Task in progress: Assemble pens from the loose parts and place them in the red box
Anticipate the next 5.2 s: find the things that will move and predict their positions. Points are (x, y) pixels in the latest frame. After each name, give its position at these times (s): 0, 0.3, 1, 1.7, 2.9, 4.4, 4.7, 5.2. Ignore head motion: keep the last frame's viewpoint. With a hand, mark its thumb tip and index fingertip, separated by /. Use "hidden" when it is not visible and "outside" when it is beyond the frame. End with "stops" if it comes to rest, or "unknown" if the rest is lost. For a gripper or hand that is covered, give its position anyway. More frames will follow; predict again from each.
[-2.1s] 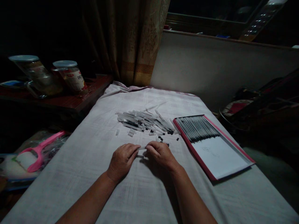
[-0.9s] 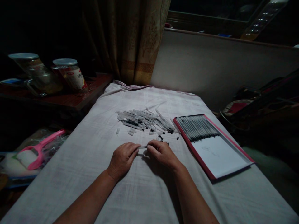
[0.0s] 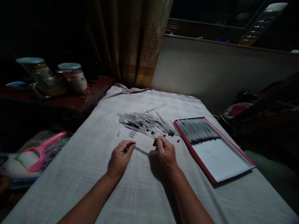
translucent gel pen: (146, 144) (131, 142) (129, 141) (133, 142) (135, 144) (141, 147) (148, 140) (199, 121)
thin pen refill: hidden hidden (155, 126) (157, 141) (145, 137) stops
left hand: (134, 144)/(134, 143) (128, 138)/(128, 139) (133, 143)/(133, 138) (135, 145)/(135, 142) (136, 146)/(136, 144) (139, 150)/(142, 148) (139, 149)/(141, 147) (139, 148)/(141, 146)
right hand: (156, 139)/(154, 147) (141, 149)/(140, 156) (159, 129)/(154, 126) (162, 141)/(156, 134) (157, 142)/(160, 144) (147, 146)/(145, 144) (150, 138)/(149, 139) (196, 120)/(197, 120)

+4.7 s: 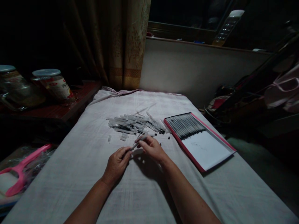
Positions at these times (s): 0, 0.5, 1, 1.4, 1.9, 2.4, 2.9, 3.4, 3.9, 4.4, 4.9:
translucent gel pen: (139, 142) (186, 117) (185, 121) hidden hidden hidden hidden hidden hidden hidden hidden
thin pen refill: (138, 138) (138, 138) (138, 138) (138, 138) (138, 138) (138, 138) (132, 141) (129, 143) (124, 141) (112, 140) (104, 140)
translucent pen barrel: hidden hidden hidden hidden hidden hidden hidden hidden (149, 122) (144, 139) (129, 150)
left hand: (131, 152)/(133, 149) (130, 151)/(133, 149) (131, 151)/(133, 150) (128, 148)/(127, 156) (127, 148)/(129, 155) (126, 148)/(130, 150) (123, 146)/(125, 145) (126, 149)/(129, 147) (124, 147)/(125, 146) (119, 142)/(117, 144) (110, 140)/(109, 142)
right hand: (140, 140)/(139, 140) (184, 116)/(184, 117) (181, 118)/(182, 119) (155, 120)/(154, 120) (147, 124)/(148, 125) (144, 137)/(143, 136) (136, 139)/(134, 140) (133, 134)/(131, 134) (148, 123)/(148, 123) (150, 130)/(149, 129) (131, 152)/(129, 152)

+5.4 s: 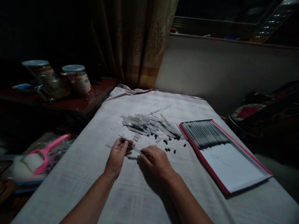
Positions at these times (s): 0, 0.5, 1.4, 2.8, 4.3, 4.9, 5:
translucent pen barrel: (139, 152) (141, 143) (138, 150) (128, 148) (133, 146) (132, 151) (130, 156)
small black pen tip: hidden hidden hidden (174, 150) (145, 151) (150, 148) (152, 147)
left hand: (129, 141)/(127, 141) (136, 148)/(136, 140) (139, 153)/(142, 148) (127, 141)/(123, 136) (128, 141)/(121, 138) (131, 141)/(128, 138) (134, 144)/(134, 140)
right hand: (142, 155)/(140, 154) (144, 150)/(141, 149) (159, 141)/(157, 140) (176, 152)/(176, 152) (146, 153)/(143, 151) (151, 150)/(148, 148) (152, 148)/(150, 145)

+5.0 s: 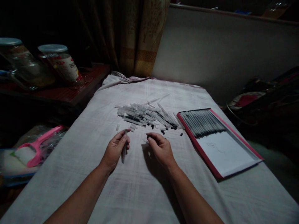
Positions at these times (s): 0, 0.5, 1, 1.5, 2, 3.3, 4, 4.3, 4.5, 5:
translucent pen barrel: (125, 147) (137, 145) (138, 145) (142, 146) (146, 150) (145, 148) (149, 147) (159, 140) (160, 139) (159, 141)
small black pen tip: (148, 138) (144, 141) (146, 142) (146, 144) hidden hidden hidden hidden hidden hidden
left hand: (129, 135)/(130, 131) (141, 148)/(144, 142) (142, 148)/(146, 144) (144, 149)/(148, 148) (146, 153)/(148, 153) (140, 150)/(140, 148) (142, 148)/(143, 149) (134, 137)/(134, 139) (130, 129)/(131, 128) (133, 134)/(134, 132)
right hand: (148, 139)/(146, 135) (147, 142)/(143, 139) (148, 143)/(143, 141) (148, 145)/(146, 148) (152, 150)/(150, 154) (158, 145)/(158, 154) (156, 148)/(154, 146) (170, 143)/(167, 147) (172, 141)/(169, 144) (167, 145)/(166, 142)

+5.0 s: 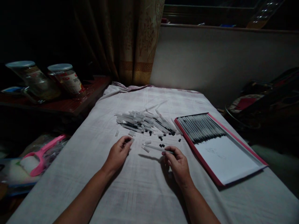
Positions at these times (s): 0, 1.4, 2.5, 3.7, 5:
translucent pen barrel: (156, 148) (143, 154) (206, 127) hidden hidden
clear pen cap: (132, 141) (133, 150) hidden hidden hidden
translucent pen barrel: hidden hidden hidden (162, 130) (172, 134)
left hand: (131, 142)/(131, 139) (136, 150)/(136, 149) (127, 145)/(129, 140) (127, 144)/(129, 140) (155, 135)/(158, 135)
right hand: (164, 151)/(163, 149) (152, 159)/(147, 159) (204, 126)/(203, 125) (165, 133)/(163, 133) (170, 141)/(168, 141)

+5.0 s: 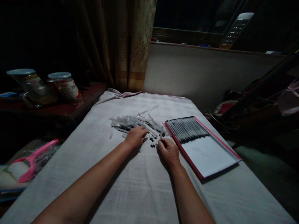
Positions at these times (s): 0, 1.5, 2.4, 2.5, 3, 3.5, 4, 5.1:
translucent pen barrel: (161, 135) (150, 138) (147, 140) (146, 140) (159, 137) (157, 138) (160, 139) (143, 147)
thin pen refill: (149, 132) (127, 125) (132, 130) (134, 132) hidden hidden hidden hidden
left hand: (147, 137)/(149, 136) (127, 120)/(125, 122) (133, 127)/(130, 128) (136, 129)/(134, 130) (118, 133)/(119, 130) (113, 137)/(110, 135) (142, 138)/(141, 138) (134, 146)/(132, 144)
right hand: (160, 141)/(158, 142) (155, 145)/(152, 142) (152, 147)/(148, 142) (151, 147)/(147, 142) (159, 142)/(156, 139) (157, 146)/(155, 142) (159, 147)/(158, 144) (152, 152)/(148, 147)

